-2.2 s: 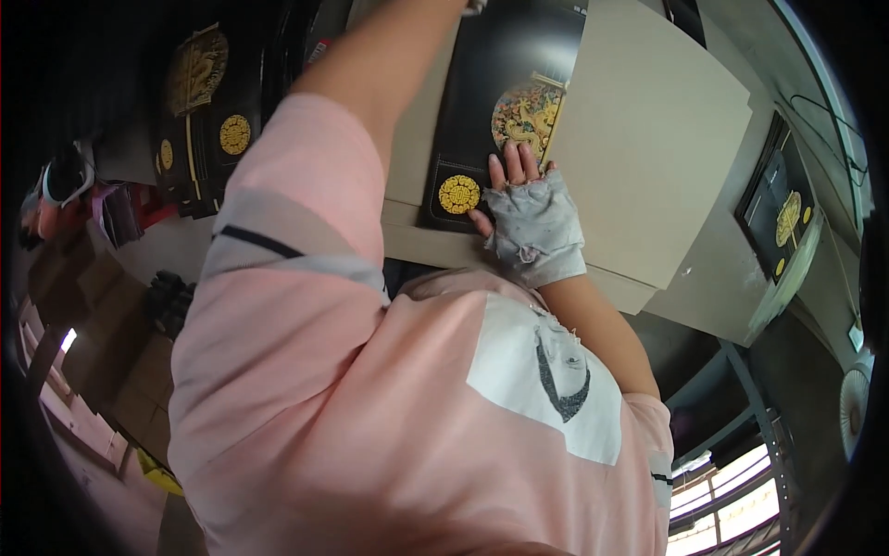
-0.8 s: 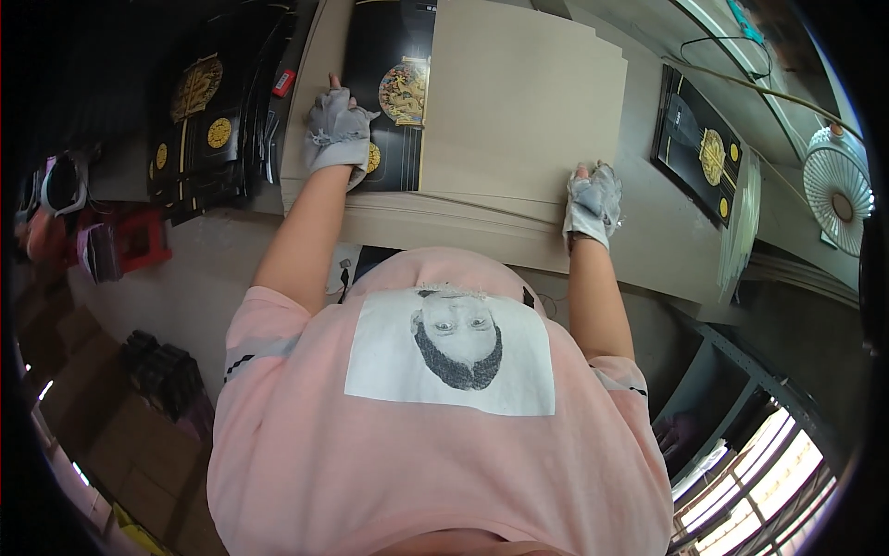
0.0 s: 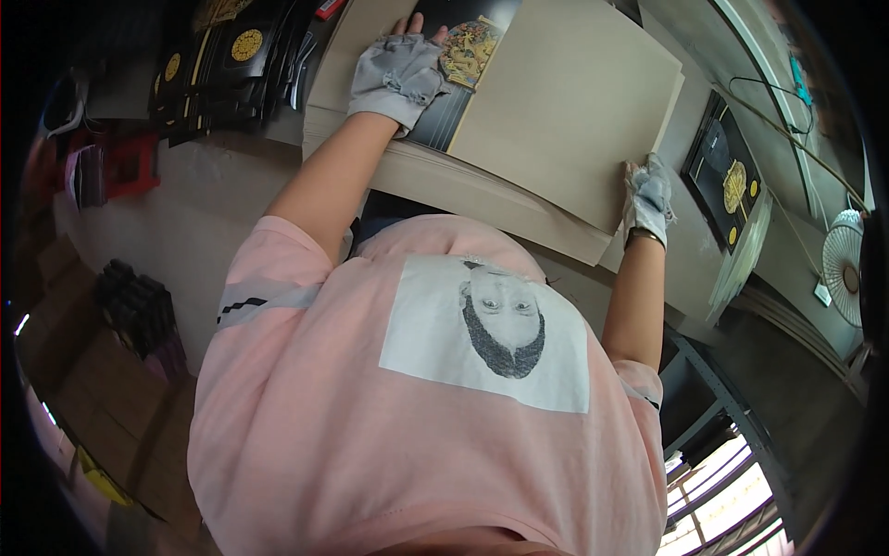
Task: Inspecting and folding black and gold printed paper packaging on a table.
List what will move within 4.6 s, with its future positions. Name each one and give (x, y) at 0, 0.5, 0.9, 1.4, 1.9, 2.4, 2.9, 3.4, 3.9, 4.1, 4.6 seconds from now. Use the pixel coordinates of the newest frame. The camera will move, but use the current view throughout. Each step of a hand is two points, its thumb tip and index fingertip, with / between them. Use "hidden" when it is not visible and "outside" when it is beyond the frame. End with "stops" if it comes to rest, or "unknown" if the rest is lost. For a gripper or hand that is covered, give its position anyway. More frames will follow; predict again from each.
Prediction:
black and gold printed packaging sheet: (535, 95) (526, 95) (535, 90) (529, 89) (537, 85) (540, 79) (532, 77) (536, 85) (536, 87) (523, 81) (530, 82)
left hand: (423, 61)/(431, 31) (415, 144)/(431, 70) unknown
right hand: (614, 153)/(630, 151) (602, 136)/(624, 130) (481, 90)/(488, 102) (483, 97)/(482, 98) (445, 122)/(466, 79) (435, 133)/(465, 87) (431, 142)/(460, 94) (454, 129)/(479, 90) (608, 157)/(620, 165) (614, 155)/(625, 167) (630, 169)/(623, 168)

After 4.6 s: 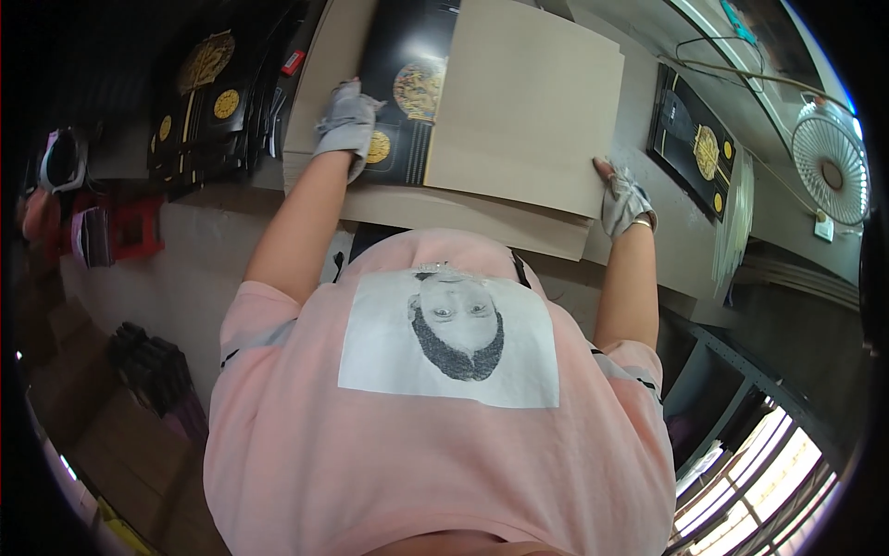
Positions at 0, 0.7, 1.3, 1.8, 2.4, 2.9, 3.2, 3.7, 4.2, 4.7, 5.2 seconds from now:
black and gold printed packaging sheet: (489, 97) (462, 95) (458, 99) (452, 101) (453, 101) (451, 96) (453, 96) (451, 93) (448, 97) (449, 93) (451, 90)
left hand: (371, 95)/(363, 80) (410, 109)/(408, 82) (421, 115)/(408, 93) (419, 114)/(406, 97) (413, 115)/(411, 84) (416, 119)/(413, 84) (429, 140)/(442, 106) (430, 147)/(439, 110) (427, 157)/(436, 121) (424, 147)/(435, 110) (422, 144)/(432, 108)
right hand: (600, 163)/(595, 165) (468, 150)/(494, 102) (463, 150)/(496, 86) (459, 152)/(484, 92) unknown

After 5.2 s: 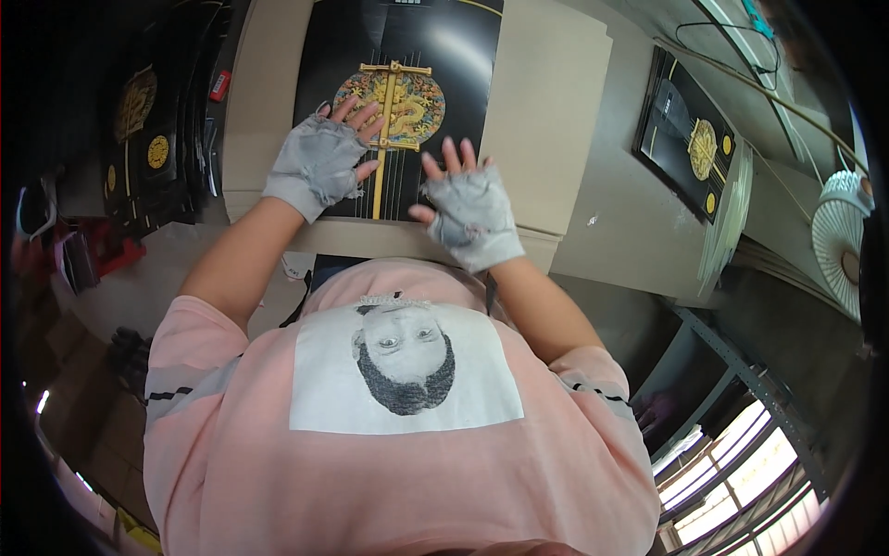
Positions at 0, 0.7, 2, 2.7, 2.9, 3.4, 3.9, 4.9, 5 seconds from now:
black and gold printed packaging sheet: (396, 97) (396, 102) (105, 103) (146, 119) stops
black and gold printed packaging sheet: hidden hidden (399, 78) (431, 77) (420, 80) (416, 96) (408, 91) (463, 100) (460, 108)
left hand: (368, 163)/(376, 119) (372, 166)/(380, 121) (115, 189)/(90, 168) (256, 113)/(229, 80) (269, 95)/(232, 86) (273, 139)/(231, 120) (218, 113)/(212, 102) (384, 105)/(379, 60) (382, 109)/(377, 64)
right hand: (413, 214)/(429, 157) (423, 142)/(445, 90) (502, 146)/(534, 127) (583, 142)/(598, 149) (570, 134)/(586, 145) (558, 155)/(582, 167) (542, 151)/(581, 154) (394, 141)/(401, 154) (393, 145)/(401, 158)

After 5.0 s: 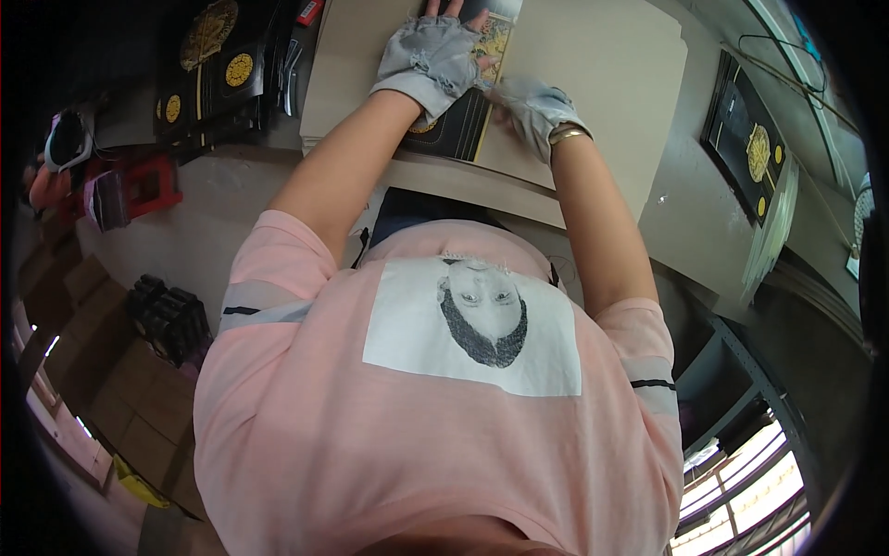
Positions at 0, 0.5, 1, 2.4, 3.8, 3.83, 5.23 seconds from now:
black and gold printed packaging sheet: (549, 69) (543, 79) (543, 80) (546, 79) (540, 68) (539, 65) (494, 59)
left hand: (482, 52)/(478, 12) (451, 104)/(451, 58) (450, 107)/(450, 57) (432, 42)/(405, 3) (413, 80)/(373, 41) (416, 64)/(373, 31) (409, 54)/(407, 19)
right hand: (486, 91)/(491, 105) (482, 83)/(489, 106) (480, 86)/(483, 103) (447, 126)/(462, 79) (454, 126)/(471, 80) (451, 126)/(469, 80) (548, 129)/(590, 83)

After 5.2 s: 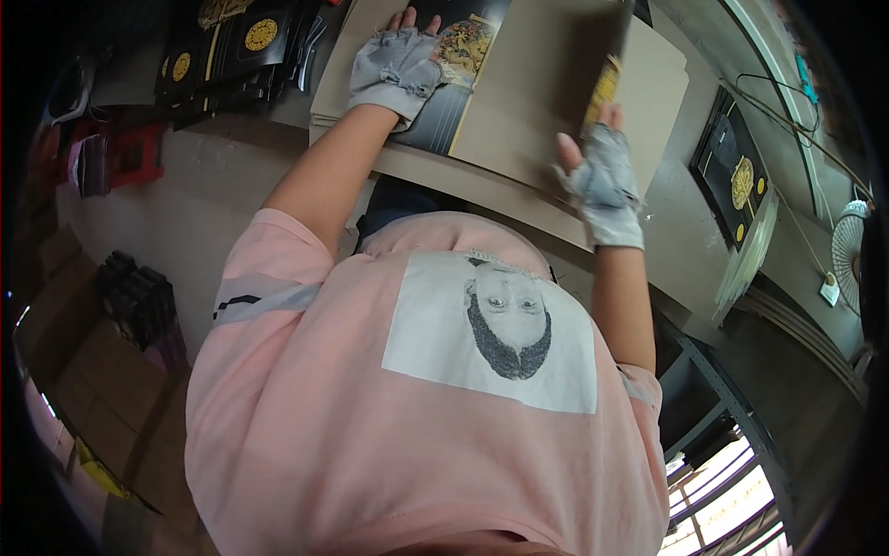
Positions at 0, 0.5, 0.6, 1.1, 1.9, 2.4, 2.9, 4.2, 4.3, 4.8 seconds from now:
black and gold printed packaging sheet: (511, 69) (500, 63) (500, 62) (492, 59) (490, 60) (490, 60) (492, 54) (480, 61) (486, 60) (489, 54)
left hand: (431, 51)/(436, 17) (437, 47)/(430, 21) (436, 47)/(428, 22) (437, 50)/(429, 22) (436, 48)/(430, 21) (436, 47)/(429, 20) (463, 93)/(481, 61) (453, 101)/(469, 71) (452, 98)/(468, 67) (458, 92)/(475, 63)
right hand: (559, 141)/(604, 104) (496, 105)/(525, 64) (507, 111)/(534, 66) (482, 103)/(515, 62) (476, 124)/(502, 73) unknown

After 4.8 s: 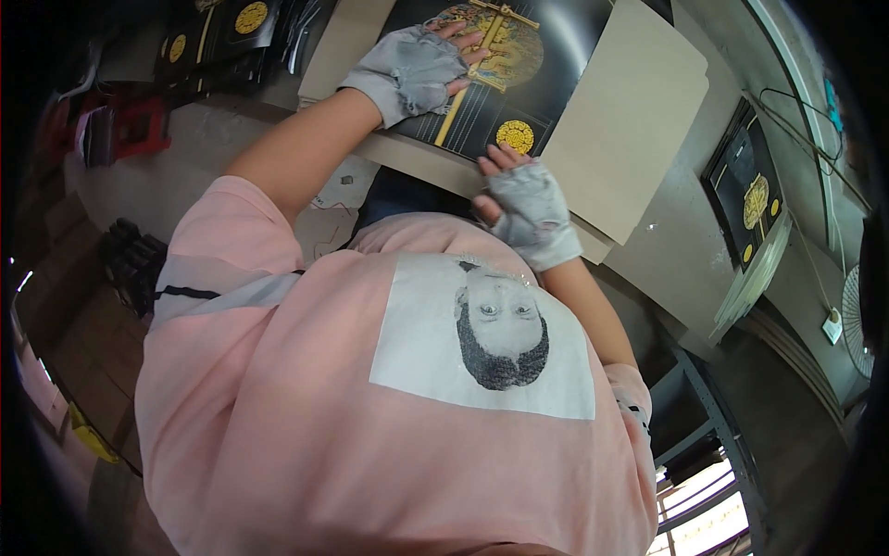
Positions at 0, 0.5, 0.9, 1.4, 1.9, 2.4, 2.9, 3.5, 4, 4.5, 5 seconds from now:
black and gold printed packaging sheet: (492, 42) (487, 47) (495, 51) (504, 51) (500, 49) (492, 57) (505, 57) (509, 64) (508, 63) (512, 64) (508, 56)
left hand: (457, 79)/(477, 51) (408, 142)/(418, 86) (422, 132)/(439, 78) (428, 125)/(437, 67) (429, 131)/(445, 93) (452, 112)/(464, 66) (450, 56)/(463, 37) (486, 47)/(489, 52) (490, 53)/(496, 53) (497, 69)/(505, 53) (477, 79)/(500, 42)
right hand: (476, 203)/(489, 157) (479, 168)/(516, 100) (503, 162)/(522, 119) (537, 167)/(564, 129) (520, 166)/(530, 136) (512, 162)/(534, 133) (509, 160)/(537, 132) (480, 153)/(484, 117) (477, 149)/(475, 123) stops

